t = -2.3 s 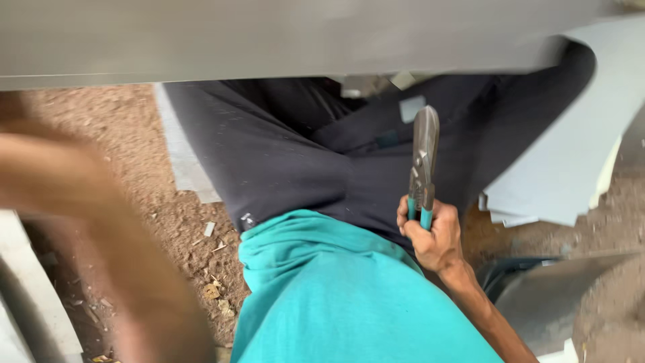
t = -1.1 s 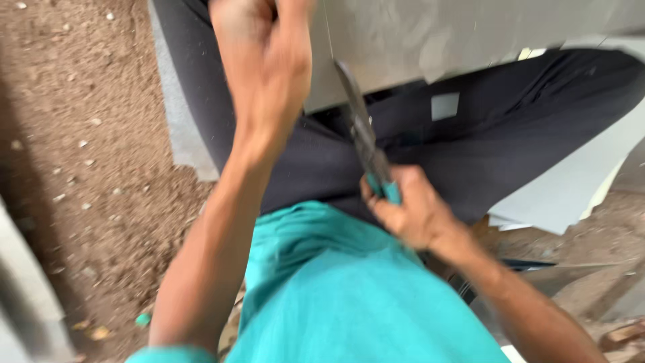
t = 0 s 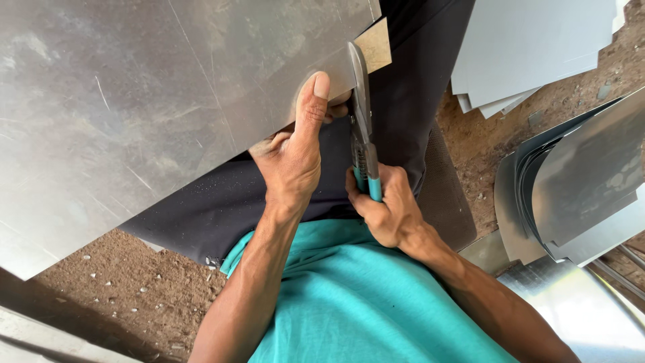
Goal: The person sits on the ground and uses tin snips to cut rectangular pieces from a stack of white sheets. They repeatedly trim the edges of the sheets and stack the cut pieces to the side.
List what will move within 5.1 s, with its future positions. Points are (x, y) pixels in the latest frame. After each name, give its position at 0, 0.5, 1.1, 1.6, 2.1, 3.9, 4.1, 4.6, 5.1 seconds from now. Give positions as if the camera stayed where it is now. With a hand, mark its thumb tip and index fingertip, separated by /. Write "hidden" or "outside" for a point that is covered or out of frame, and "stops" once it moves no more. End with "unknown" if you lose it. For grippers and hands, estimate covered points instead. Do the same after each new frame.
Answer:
tin snips with teal handles: (363, 131) (419, 141) (311, 156) (290, 143) (301, 128) (341, 110) (379, 150) (432, 77) (403, 89)
shiny metal sheet: (166, 91) (115, 106) (232, 30) (228, 35) (258, 21) (63, 68) (199, 34) outside (538, 9)
left hand: (318, 90)/(316, 82) (359, 98)/(330, 78) (165, 162)/(166, 139) (174, 158)/(176, 139) (100, 52)/(140, 97) (104, 121)/(104, 128) (300, 132)/(283, 116) (604, 32)/(574, 22) unknown
right hand: (360, 195)/(354, 191) (402, 191)/(395, 185) (349, 221)/(322, 193) (328, 216)/(306, 185) (353, 189)/(336, 178) (362, 174)/(356, 165) (374, 180)/(364, 177) (396, 166)/(390, 170) (387, 150)/(374, 145)

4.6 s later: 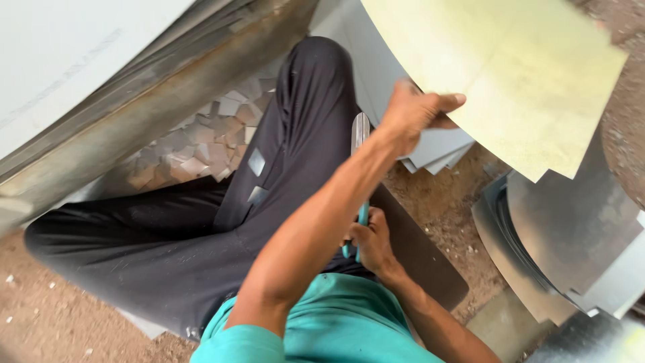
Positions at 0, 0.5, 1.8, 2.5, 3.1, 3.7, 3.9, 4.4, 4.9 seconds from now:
tin snips with teal handles: (360, 151) (332, 163) (201, 205) (224, 204) (322, 189) (324, 187) (347, 183) (303, 203) (240, 220)
shiny metal sheet: (509, 71) (408, 98) stops
white sheet with printed text: (71, 55) hidden (120, 119) (175, 116) (165, 185) (142, 186) (137, 189) (193, 137) (190, 129)
right hand: (350, 226)/(347, 231) (332, 212)/(323, 210) (233, 251)/(217, 231) (272, 233)/(264, 233) (333, 252)/(314, 219) (351, 223)/(348, 218) (358, 227)/(351, 222) (332, 247)/(321, 238) (268, 282)/(253, 252)

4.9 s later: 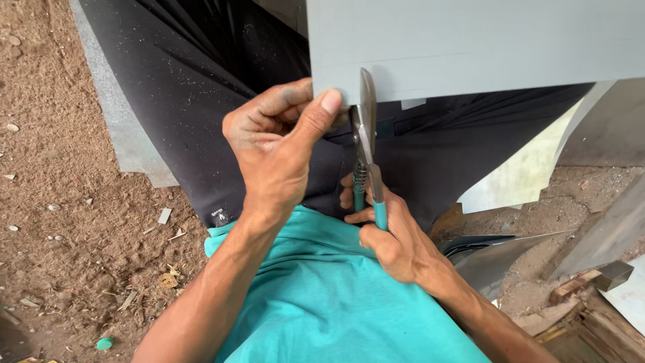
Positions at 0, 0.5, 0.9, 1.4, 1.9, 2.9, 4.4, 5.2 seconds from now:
tin snips with teal handles: (366, 151) (366, 146) (442, 192) (441, 167) (443, 160) (398, 150) (427, 187) (417, 178)
white sheet with printed text: (474, 45) (466, 42) (360, 32) (353, 43) (365, 38) (457, 34) (332, 36) (335, 54)
left hand: (329, 99)/(329, 82) (336, 38)/(315, 58) (413, 96)/(403, 114) (458, 116)/(455, 110) (485, 103)/(473, 98) (307, 43)/(318, 65) (406, 104)/(390, 126) (436, 137)/(428, 126)
right hand: (366, 235)/(343, 186) (364, 210)/(356, 205) (416, 242)/(401, 207) (402, 226)/(402, 180) (415, 208)/(413, 205) (389, 214)/(374, 201) (404, 245)/(392, 203) (394, 228)/(386, 221)

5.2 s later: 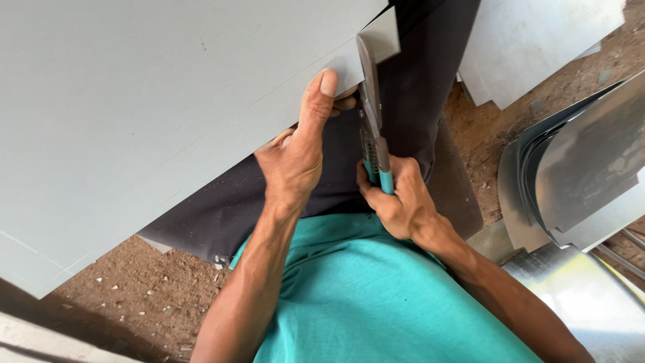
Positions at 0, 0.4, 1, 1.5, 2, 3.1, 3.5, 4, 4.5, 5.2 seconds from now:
tin snips with teal handles: (373, 123) (386, 121) (353, 120) (306, 126) (317, 118) (389, 97) (398, 93) (378, 147) (356, 166) (356, 166)
white sheet with printed text: (151, 101) (124, 105) (209, 39) outside outside (172, 72) (127, 69) (67, 62) outside outside
left hand: (325, 89)/(324, 77) (331, 57)/(301, 49) (101, 176)/(110, 162) (176, 139)/(178, 121) (104, 84)/(133, 106) (340, 48)/(338, 32) (290, 37)/(287, 32) (298, 98)/(275, 71) (44, 177)/(46, 171) (517, 11)/(498, 0)
right hand: (373, 190)/(366, 186) (400, 179)/(395, 170) (368, 179)/(363, 174) (330, 214)/(300, 176) (332, 184)/(330, 184) (379, 181)/(364, 151) (419, 142)/(423, 135) (409, 198)/(414, 185) (371, 23)/(361, 16) (534, 111)/(537, 113)

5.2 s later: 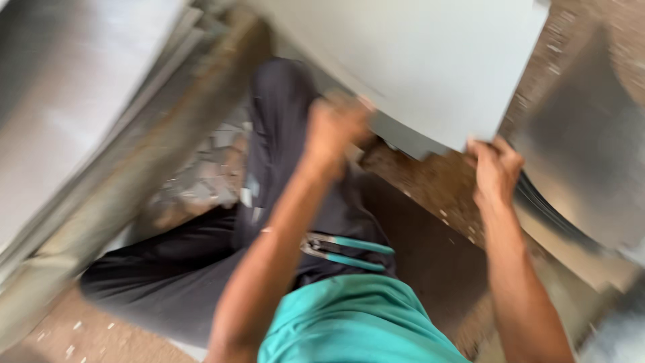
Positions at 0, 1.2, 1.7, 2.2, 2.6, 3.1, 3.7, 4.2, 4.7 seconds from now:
tin snips with teal handles: (328, 248) (312, 234) (313, 228) (246, 223) (231, 224) (239, 216) (303, 177) (281, 179) (306, 168)
white sheet with printed text: (423, 61) (370, 74) stops
shiny metal sheet: (71, 91) hidden (107, 150) (152, 131) (166, 138) (157, 154) (165, 230) (164, 239) (149, 231)
right hand: (476, 144)/(480, 144) (361, 258)/(356, 223) (349, 242)/(334, 231) (285, 260)/(268, 249) (260, 264)/(249, 243) (269, 242)/(270, 243) (325, 240)/(305, 215) (305, 232)/(300, 225) (329, 209)/(328, 204)

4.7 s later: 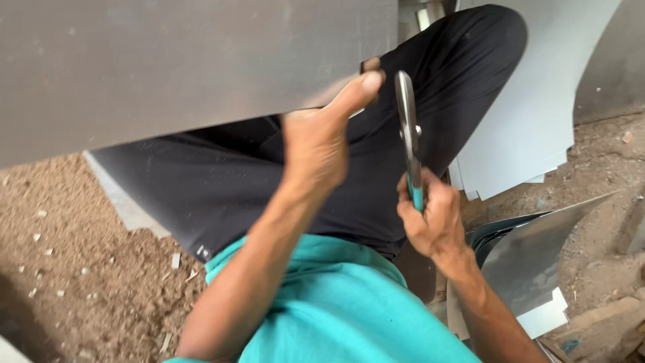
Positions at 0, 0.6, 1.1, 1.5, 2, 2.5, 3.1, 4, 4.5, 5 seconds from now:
tin snips with teal handles: (411, 146) (319, 176) (303, 154) (304, 149) (414, 174) (413, 157) (428, 167) (362, 140) (371, 163) (322, 171)
shiny metal sheet: (192, 63) (303, 54) (317, 51) (305, 61) (297, 55) (295, 47) (261, 53) outside (362, 7) (342, 17)
left hand: (352, 92)/(340, 81) (234, 132)/(225, 118) (232, 137)/(227, 127) (167, 13)/(180, 67) (421, 106)/(420, 106) (417, 110)/(412, 103) (372, 121)/(350, 92) outside unknown
right hand: (403, 198)/(401, 192) (345, 243)/(312, 209) (329, 221)/(313, 207) (339, 213)/(330, 210) (396, 243)/(380, 202) (397, 219)/(386, 209) (410, 222)/(406, 214) (307, 199)/(304, 192) (299, 189)/(303, 182) (321, 205)/(324, 206)

